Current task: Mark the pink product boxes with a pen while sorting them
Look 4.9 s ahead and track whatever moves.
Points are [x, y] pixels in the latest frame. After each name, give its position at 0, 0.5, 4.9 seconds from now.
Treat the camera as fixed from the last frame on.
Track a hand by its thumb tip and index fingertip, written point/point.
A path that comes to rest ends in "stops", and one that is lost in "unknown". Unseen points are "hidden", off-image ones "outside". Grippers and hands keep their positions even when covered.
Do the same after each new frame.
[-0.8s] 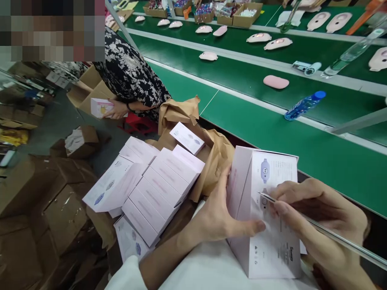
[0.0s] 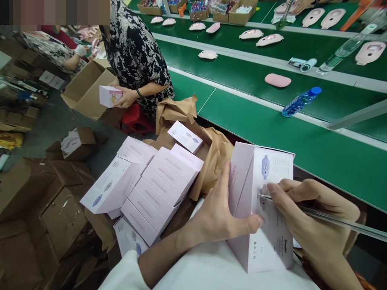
left hand: [260, 231]/[231, 159] [268, 233]/[233, 160] [242, 186]/[245, 182]

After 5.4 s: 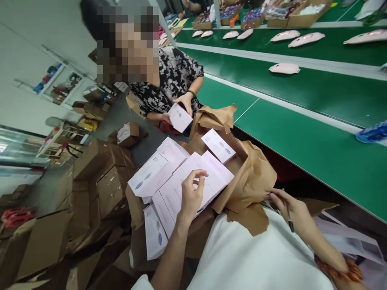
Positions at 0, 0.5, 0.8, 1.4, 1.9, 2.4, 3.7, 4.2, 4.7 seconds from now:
pen: [288, 214] [271, 228] [262, 216] [342, 238] outside outside outside hidden outside
pink product box: [149, 175] [155, 172] [156, 173] [266, 176] [322, 235] [326, 236] [343, 256] [368, 266] [347, 213]
left hand: [203, 176]/[209, 177] [157, 185]/[150, 164] [154, 191]/[151, 163] [266, 187]/[232, 152] [332, 247]/[280, 171] [340, 258]/[280, 174] [332, 250]/[294, 184] [286, 178]/[303, 194] [309, 175]/[322, 188]
right hand: [271, 193]/[266, 193] [246, 207]/[242, 210] [229, 196]/[225, 187] [295, 195]/[295, 183] [358, 234]/[347, 239] [332, 221]/[357, 266] outside unknown

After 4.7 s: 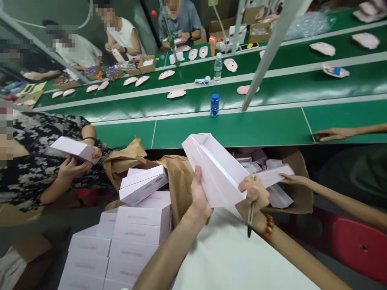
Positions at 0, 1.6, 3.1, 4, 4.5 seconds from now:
pen: [251, 209] [234, 176] [259, 180] [258, 180] [276, 174]
pink product box: [143, 185] [145, 181] [226, 192] [228, 191] [219, 185]
left hand: [195, 162]/[210, 161] [150, 196]/[142, 171] [237, 208]/[200, 173] [240, 202]/[208, 171] [223, 190]/[193, 172]
right hand: [249, 187]/[239, 197] [222, 170]/[223, 175] [218, 174]/[239, 189] [220, 172]/[239, 187] [257, 162]/[242, 166]

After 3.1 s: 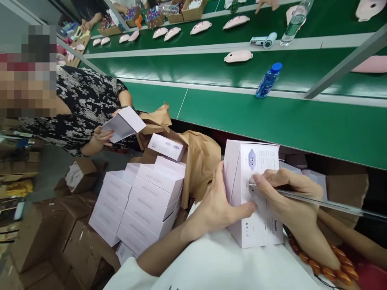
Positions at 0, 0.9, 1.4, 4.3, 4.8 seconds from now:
pen: [314, 201] [315, 202] [352, 205] [263, 177] [246, 171]
pink product box: [253, 193] [256, 194] [246, 183] hidden hidden
pink product box: hidden hidden hidden [166, 142] [211, 162]
left hand: [259, 213]/[223, 160] [266, 210]/[234, 161] [249, 189]/[215, 157] [164, 154]/[173, 130] [198, 173]/[233, 153]
right hand: [252, 172]/[272, 197] [257, 172]/[274, 196] [323, 178]/[289, 172] [251, 163]/[249, 170] [223, 169]/[219, 152]

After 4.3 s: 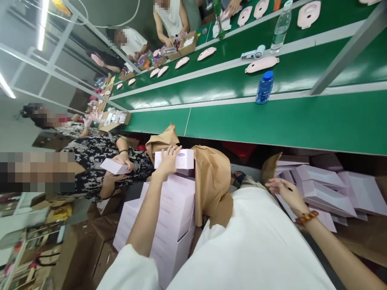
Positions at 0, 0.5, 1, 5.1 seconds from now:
pen: [284, 186] [254, 182] [304, 221] [267, 191]
pink product box: [175, 160] [216, 175] [246, 174] hidden
left hand: [175, 170]/[181, 147] [206, 187]/[236, 164] [248, 190]/[227, 162] [171, 157]/[169, 159]
right hand: [265, 170]/[266, 179] [228, 182]/[225, 164] [261, 200]/[262, 174] [254, 183]/[252, 185]

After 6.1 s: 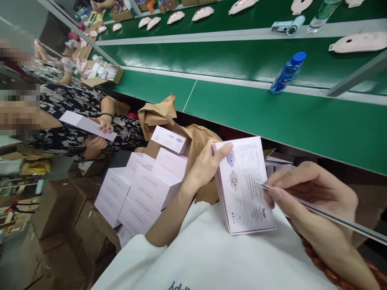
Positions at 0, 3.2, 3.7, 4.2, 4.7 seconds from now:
pen: [320, 212] [317, 205] [323, 200] [333, 192] [352, 179]
pink product box: [244, 186] [282, 188] [321, 202] [321, 190] hidden
pink product box: hidden hidden [169, 140] [171, 143] [242, 161]
left hand: [235, 140]/[224, 151] [265, 151]/[258, 139] [208, 161]/[210, 159] [164, 151]/[171, 134] [236, 157]/[222, 146]
right hand: [264, 184]/[278, 196] [277, 183]/[274, 173] [322, 186]/[315, 190] unknown

